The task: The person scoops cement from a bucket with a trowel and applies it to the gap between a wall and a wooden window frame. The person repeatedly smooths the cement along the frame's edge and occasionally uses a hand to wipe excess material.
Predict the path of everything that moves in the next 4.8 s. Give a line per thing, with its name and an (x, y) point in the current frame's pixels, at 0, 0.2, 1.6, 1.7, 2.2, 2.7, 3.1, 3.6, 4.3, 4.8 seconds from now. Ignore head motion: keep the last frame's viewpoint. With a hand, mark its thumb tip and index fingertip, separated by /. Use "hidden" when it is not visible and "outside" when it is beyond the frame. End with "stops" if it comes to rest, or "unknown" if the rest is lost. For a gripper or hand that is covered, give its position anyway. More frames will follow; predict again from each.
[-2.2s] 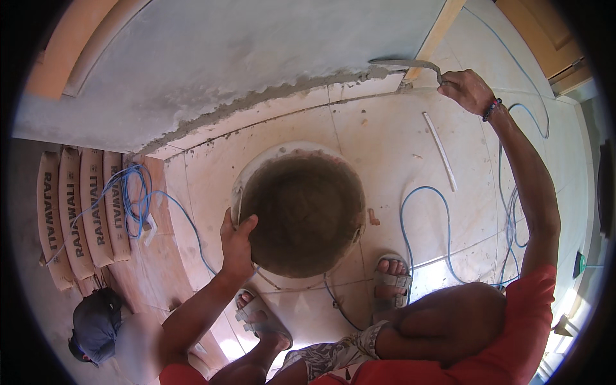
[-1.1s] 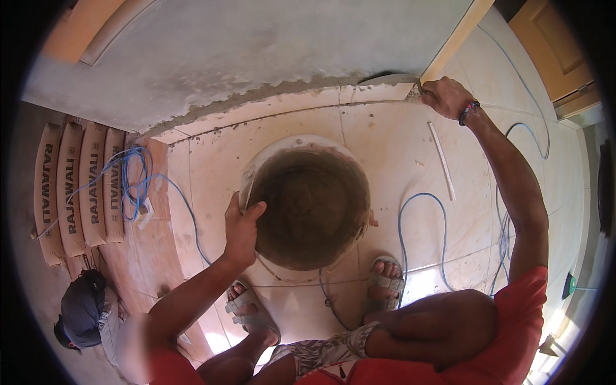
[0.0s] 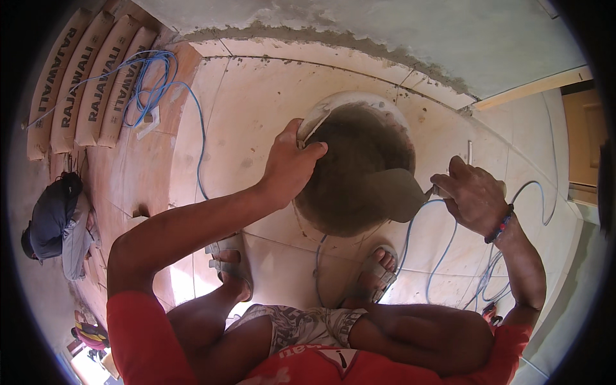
wooden-handled trowel: (409, 195) (397, 197) (450, 151) (462, 141) (482, 127) (496, 107) (500, 120) (494, 117) (507, 118) (505, 107)
cement-crusted white bucket: (354, 166) (357, 165) (364, 164) (363, 163) (360, 163) (356, 164) (353, 163) (345, 163) (341, 162) (338, 163)
left hand: (325, 146)/(316, 132) (332, 146)/(321, 133) (333, 129)/(328, 124) (329, 129)/(323, 123) (322, 129)/(317, 122) (317, 125)/(311, 123) (315, 128)/(308, 120) (303, 129)/(293, 119) (302, 127)/(285, 117) (297, 127)/(281, 122)
right hand: (451, 193)/(441, 180) (439, 193)/(427, 182) (456, 182)/(456, 170) (467, 174)/(469, 163) (484, 157)/(486, 158) (508, 136)/(507, 137) (504, 155)/(510, 153) (502, 147)/(505, 147) (514, 150)/(518, 150) (516, 137)/(519, 138)

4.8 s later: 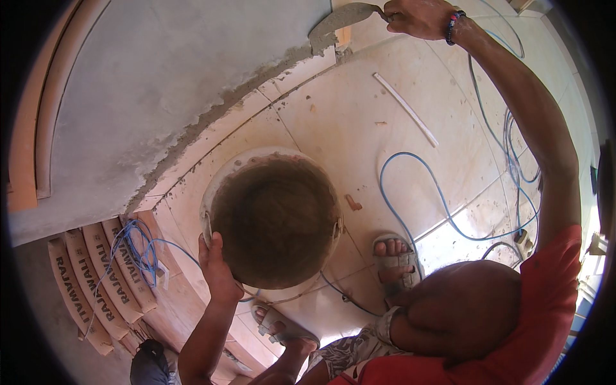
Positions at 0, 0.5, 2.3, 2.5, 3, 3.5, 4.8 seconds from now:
wooden-handled trowel: (354, 14) (341, 23) (268, 203) (262, 203) (262, 204) (272, 204) (297, 190)
cement-crusted white bucket: (272, 218) (273, 219) (231, 232) (228, 233) (228, 234) (228, 236) (260, 214)
left hand: (212, 234)/(214, 226) (213, 234)/(212, 224) (187, 216)/(202, 214) (188, 215)/(203, 214) (186, 218)/(200, 216) (183, 220)/(198, 216) (199, 205)/(218, 198)
right hand: (394, 26)/(401, 22) (378, 28)/(382, 24) (295, 233)/(288, 231) (292, 236)/(284, 234) (293, 235)/(287, 232) (305, 230)/(305, 229) (348, 183)/(336, 172)

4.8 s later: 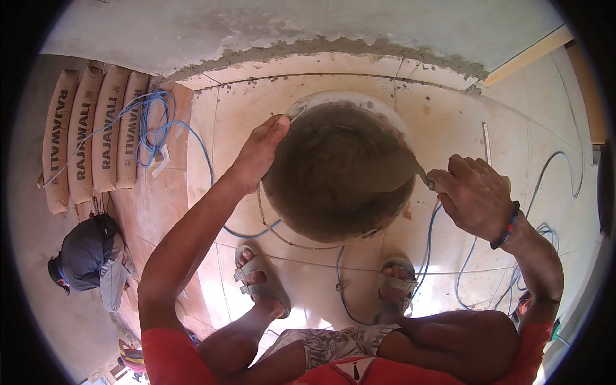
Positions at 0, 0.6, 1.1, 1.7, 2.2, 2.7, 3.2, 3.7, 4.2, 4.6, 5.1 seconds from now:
wooden-handled trowel: (397, 171) (382, 161) (371, 193) (384, 200) (379, 205) (382, 187) (392, 204) (375, 197) (378, 193) (391, 178) (388, 179)
cement-crusted white bucket: (339, 167) (361, 172) (361, 173) (357, 169) (352, 169) (352, 170) (355, 170) (343, 169) (334, 168) (341, 170) (333, 168)
left hand: (287, 116)/(298, 122) (337, 116)/(336, 119) (347, 117)/(333, 107) (327, 111)/(322, 114) (320, 115)/(316, 114) (317, 117)/(313, 113) (315, 117)/(311, 117) (301, 119)/(303, 117) (279, 122)/(293, 125) (285, 127)/(296, 127) (285, 123)/(293, 122)
right hand: (447, 197)/(441, 181) (436, 171)/(427, 154) (406, 181)/(396, 171) (426, 192)/(413, 180) (414, 197)/(409, 186) (434, 178)/(419, 166) (436, 193)/(423, 181) (417, 193)/(412, 177) (423, 188)/(414, 172) (439, 178)/(428, 164) (424, 181)/(416, 163)

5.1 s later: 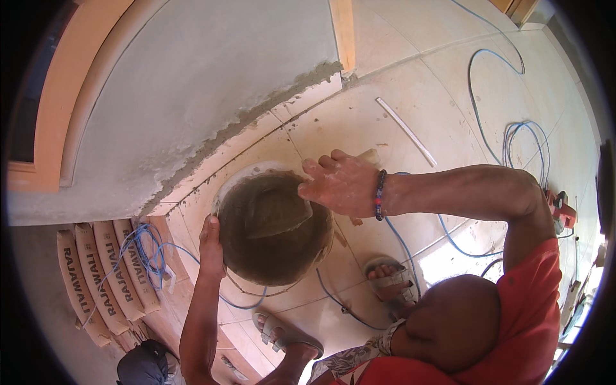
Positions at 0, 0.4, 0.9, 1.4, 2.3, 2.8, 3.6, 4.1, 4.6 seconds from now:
wooden-handled trowel: (292, 214) (293, 211) (345, 161) (402, 78) (383, 70) (358, 71) (350, 75) (355, 73) (355, 73)
cement-crusted white bucket: (273, 223) (265, 224) (241, 239) (259, 221) stops
left hand: (213, 215)/(224, 209) (209, 213)/(220, 208) (201, 231)/(209, 227) (351, 155)/(348, 127) (383, 152)/(371, 123) (373, 154)/(361, 123) unknown
right hand: (324, 195)/(306, 188) (323, 198)/(310, 186) (380, 195)/(373, 182) (397, 103)/(397, 115) (373, 96)/(374, 99) (324, 86)/(330, 92) (315, 83)/(324, 92) (319, 82)/(328, 90) (322, 84)/(328, 92)

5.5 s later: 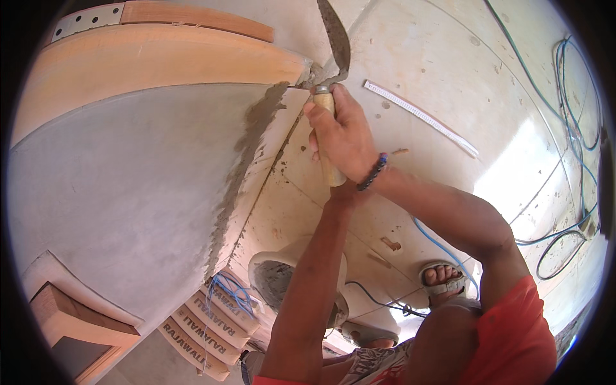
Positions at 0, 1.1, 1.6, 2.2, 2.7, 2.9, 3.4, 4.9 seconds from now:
wooden-handled trowel: (340, 63) (392, 139) (324, 273) (320, 237) (302, 259) (302, 272) hidden hidden
white plastic mortar bucket: hidden hidden hidden (344, 374) (344, 374) (344, 374) (344, 374) (329, 353)
left hand: (391, 168)/(361, 127) (354, 315)/(341, 314) (300, 365)/(293, 357) (343, 358)/(338, 347) (369, 357)/(368, 351) (387, 361)/(385, 356) (353, 373)/(362, 365) (343, 345)/(337, 331)
right hand: (311, 106)/(316, 105) (409, 227)/(408, 203) (354, 295)/(344, 286) (313, 270)/(297, 269) (299, 306)/(302, 304) (308, 324)/(307, 319) (329, 342)/(323, 332) (288, 328)/(283, 313)

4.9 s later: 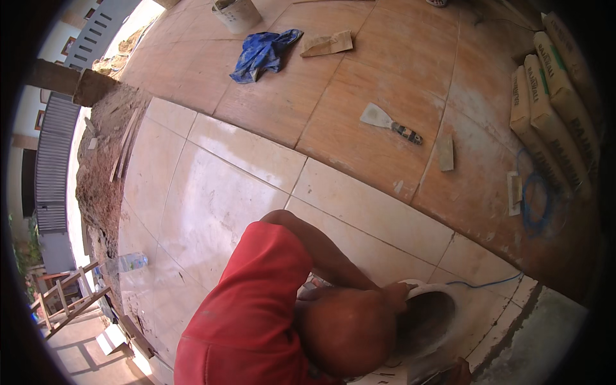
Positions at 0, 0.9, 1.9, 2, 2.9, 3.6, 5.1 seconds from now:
white plastic mortar bucket: (424, 320) (418, 324) (418, 324) (418, 324) (426, 319) (381, 384) outside
black-handled putty knife: (390, 124) (401, 127) outside outside outside outside outside
left hand: (406, 310)/(417, 287) (406, 143)/(415, 141) (448, 272)/(481, 252) (420, 259)/(435, 224) (418, 269)/(427, 255) (415, 354)/(411, 347) outside
right hand: (451, 368)/(456, 360) outside/(434, 384) outside outside outside outside outside

